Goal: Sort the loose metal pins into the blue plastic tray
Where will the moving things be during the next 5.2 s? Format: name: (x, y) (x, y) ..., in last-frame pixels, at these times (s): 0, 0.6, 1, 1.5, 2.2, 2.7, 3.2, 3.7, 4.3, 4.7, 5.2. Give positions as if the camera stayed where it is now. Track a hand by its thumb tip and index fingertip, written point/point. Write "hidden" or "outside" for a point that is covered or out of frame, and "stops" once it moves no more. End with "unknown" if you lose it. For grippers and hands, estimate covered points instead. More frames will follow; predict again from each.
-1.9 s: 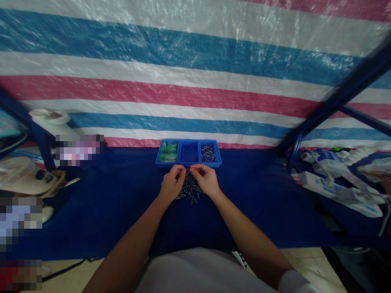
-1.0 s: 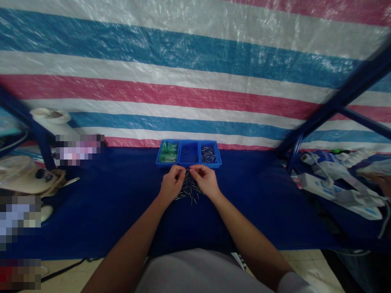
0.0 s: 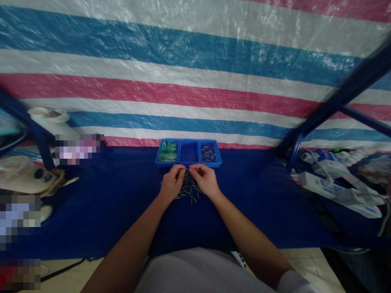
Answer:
left hand: (184, 170)/(186, 169) (185, 170)/(186, 169) (184, 170)/(185, 172) (185, 170)/(186, 170) (186, 171)/(187, 171) (185, 170)/(184, 177) (185, 170)/(186, 170) stops

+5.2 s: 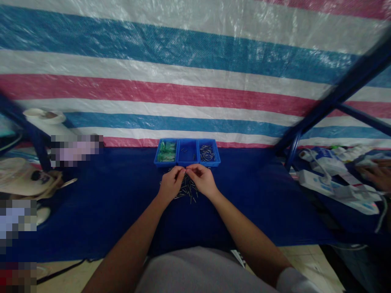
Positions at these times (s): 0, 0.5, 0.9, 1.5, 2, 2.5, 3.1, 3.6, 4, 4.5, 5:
left hand: (184, 170)/(185, 172) (185, 172)/(186, 172) (185, 171)/(186, 173) (183, 170)/(182, 180) (185, 171)/(185, 170) (185, 171)/(186, 171) (185, 170)/(185, 174) (184, 170)/(182, 181) (184, 170)/(182, 179) (182, 170)/(183, 177) (185, 172)/(186, 170)

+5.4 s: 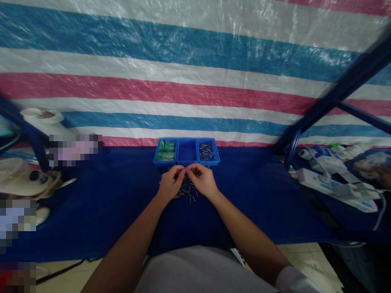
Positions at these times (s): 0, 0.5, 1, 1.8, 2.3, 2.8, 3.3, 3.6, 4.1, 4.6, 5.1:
right hand: (187, 170)/(186, 169) (186, 170)/(185, 173) (188, 168)/(188, 178) (187, 170)/(185, 170) (188, 168)/(188, 173) (187, 169)/(187, 175) (190, 166)/(189, 174) (190, 166)/(189, 174) (190, 166)/(189, 175) (190, 165)/(189, 174) (192, 163)/(191, 174)

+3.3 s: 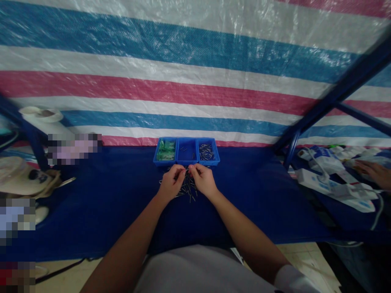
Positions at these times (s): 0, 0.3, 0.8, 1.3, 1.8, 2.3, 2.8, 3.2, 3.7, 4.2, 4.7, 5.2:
thin metal pin: (186, 168) (187, 168) (187, 169) (188, 167) (191, 166) (204, 158) hidden hidden hidden hidden hidden hidden
right hand: (190, 166)/(190, 174) (190, 165)/(189, 173) (190, 166)/(189, 174) (190, 165)/(189, 174) (192, 162)/(191, 173) (206, 155)/(201, 162) (189, 176)/(186, 173) (193, 175)/(186, 174) (193, 175)/(188, 174) (193, 176)/(187, 174) (192, 170)/(185, 166) (191, 167)/(191, 165)

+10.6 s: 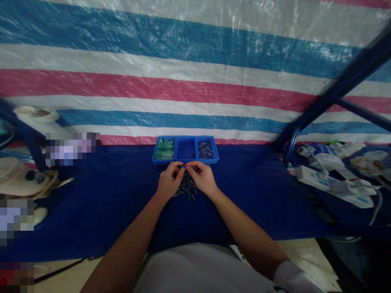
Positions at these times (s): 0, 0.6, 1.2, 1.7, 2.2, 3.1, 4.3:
left hand: (183, 169)/(183, 165) (182, 168)/(183, 170) (184, 168)/(184, 170) (185, 169)/(185, 168) (182, 168)/(183, 173) (182, 167)/(182, 168) (184, 169)/(184, 166)

